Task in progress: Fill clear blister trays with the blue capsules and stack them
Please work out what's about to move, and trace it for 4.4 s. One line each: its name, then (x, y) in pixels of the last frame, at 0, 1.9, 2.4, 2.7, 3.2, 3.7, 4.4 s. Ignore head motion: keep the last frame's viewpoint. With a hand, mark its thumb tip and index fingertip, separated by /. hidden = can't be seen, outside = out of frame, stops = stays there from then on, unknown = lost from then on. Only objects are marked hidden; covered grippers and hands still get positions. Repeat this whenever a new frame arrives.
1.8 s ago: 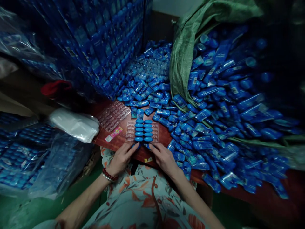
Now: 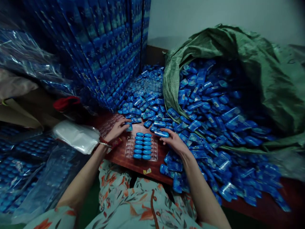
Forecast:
blue capsule: (129, 128) hidden (133, 133) stops
blue capsule: (162, 134) hidden (155, 138) stops
blue capsule: hidden hidden hidden hidden (121, 139) (130, 138) (131, 138)
blue capsule: hidden hidden hidden hidden (163, 144) (156, 142) (154, 142)
left hand: (129, 125)/(132, 121) (133, 133)/(135, 135) unknown
right hand: (162, 137)/(160, 130) (157, 137)/(155, 135) (155, 125)/(155, 125) (146, 117)/(145, 113) (165, 146)/(164, 142) (160, 145)/(155, 143) (162, 146)/(155, 141)

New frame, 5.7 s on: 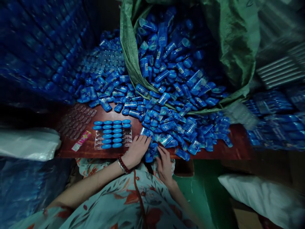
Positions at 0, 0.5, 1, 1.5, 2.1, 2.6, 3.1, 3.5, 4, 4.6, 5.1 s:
blue capsule: hidden (125, 158) (90, 135) (94, 133) (90, 132) stops
blue capsule: hidden (152, 149) (124, 133) (123, 131) stops
blue capsule: hidden (134, 150) (134, 150) (134, 150) (134, 150) (138, 152) (134, 156) (131, 159) (90, 138) (91, 136) (90, 135)
blue capsule: hidden (145, 156) (145, 156) (145, 156) (145, 155) (148, 155) (126, 136) (125, 135) (122, 134) stops
left hand: (145, 145)/(151, 137) (122, 156)/(128, 149) (87, 138)/(89, 132) (96, 137)/(101, 135) (119, 162)/(125, 153) (130, 156)/(134, 151) (136, 155)/(139, 151) (124, 164)/(133, 156) (84, 143)/(88, 136) (90, 145)/(95, 135) (142, 138)/(144, 129)
right hand: (156, 157)/(156, 147) (155, 152)/(156, 141) (133, 136)/(128, 131) (128, 132)/(122, 129) (147, 149)/(148, 147) (147, 156)/(148, 153) (131, 139)/(127, 136) (130, 138)/(126, 138) (127, 136)/(125, 133) (128, 139)/(124, 133) (149, 138)/(147, 130)

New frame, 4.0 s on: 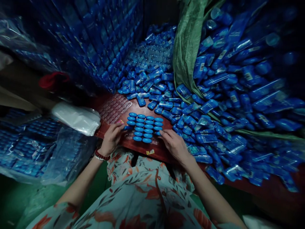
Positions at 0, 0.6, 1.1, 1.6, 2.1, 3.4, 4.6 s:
blue capsule: hidden hidden (174, 135) (165, 157) (126, 132) (129, 128) (129, 128)
blue capsule: hidden hidden hidden (182, 144) (156, 140) (156, 136) (156, 136)
left hand: (122, 131)/(126, 126) (127, 134)/(133, 127) (172, 141)/(176, 133) (149, 160)/(163, 152) (118, 135)/(125, 128) unknown
right hand: (162, 136)/(158, 132) (162, 139)/(158, 132) (183, 144)/(181, 135) (180, 142)/(181, 135) (164, 145)/(157, 138) (177, 152)/(172, 143) (178, 159)/(177, 150)

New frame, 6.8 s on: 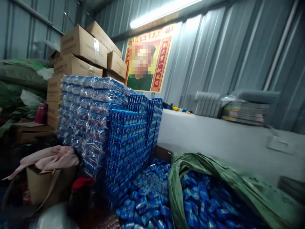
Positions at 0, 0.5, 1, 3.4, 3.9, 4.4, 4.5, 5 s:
clear blister tray: hidden (140, 159) (126, 107) (127, 105) (127, 105) (127, 105) (127, 105) hidden

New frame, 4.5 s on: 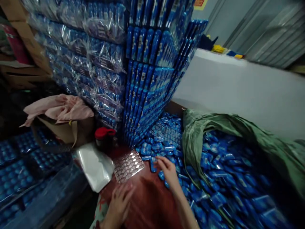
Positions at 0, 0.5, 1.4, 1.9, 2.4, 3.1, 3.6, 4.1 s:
clear blister tray: (128, 166) (148, 208) outside stops
blue capsule: hidden hidden outside outside (170, 222) (171, 205) (176, 208) (182, 212)
blue capsule: hidden hidden outside outside outside (183, 218) (186, 219) (190, 221)
left hand: (128, 196)/(134, 186) (135, 223)/(139, 221) outside outside (168, 222)/(167, 209) (163, 203)/(168, 206) (164, 207)/(171, 209) (174, 215)/(180, 204)
right hand: (158, 159)/(155, 158) (176, 209)/(169, 201) outside outside outside outside/(177, 213) (180, 222)/(172, 207) outside

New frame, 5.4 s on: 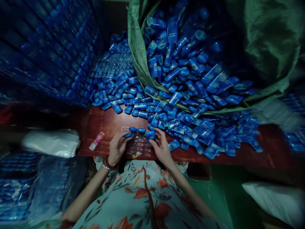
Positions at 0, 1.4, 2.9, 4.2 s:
blue capsule: (151, 134) (137, 132) stops
blue capsule: hidden hidden (143, 138) (136, 136)
left hand: (128, 138)/(130, 133) (136, 143)/(142, 137) (124, 145)/(125, 140) (149, 118)/(149, 116)
right hand: (151, 140)/(152, 131) (161, 142)/(155, 134) (150, 142)/(144, 138) (154, 139)/(158, 134)

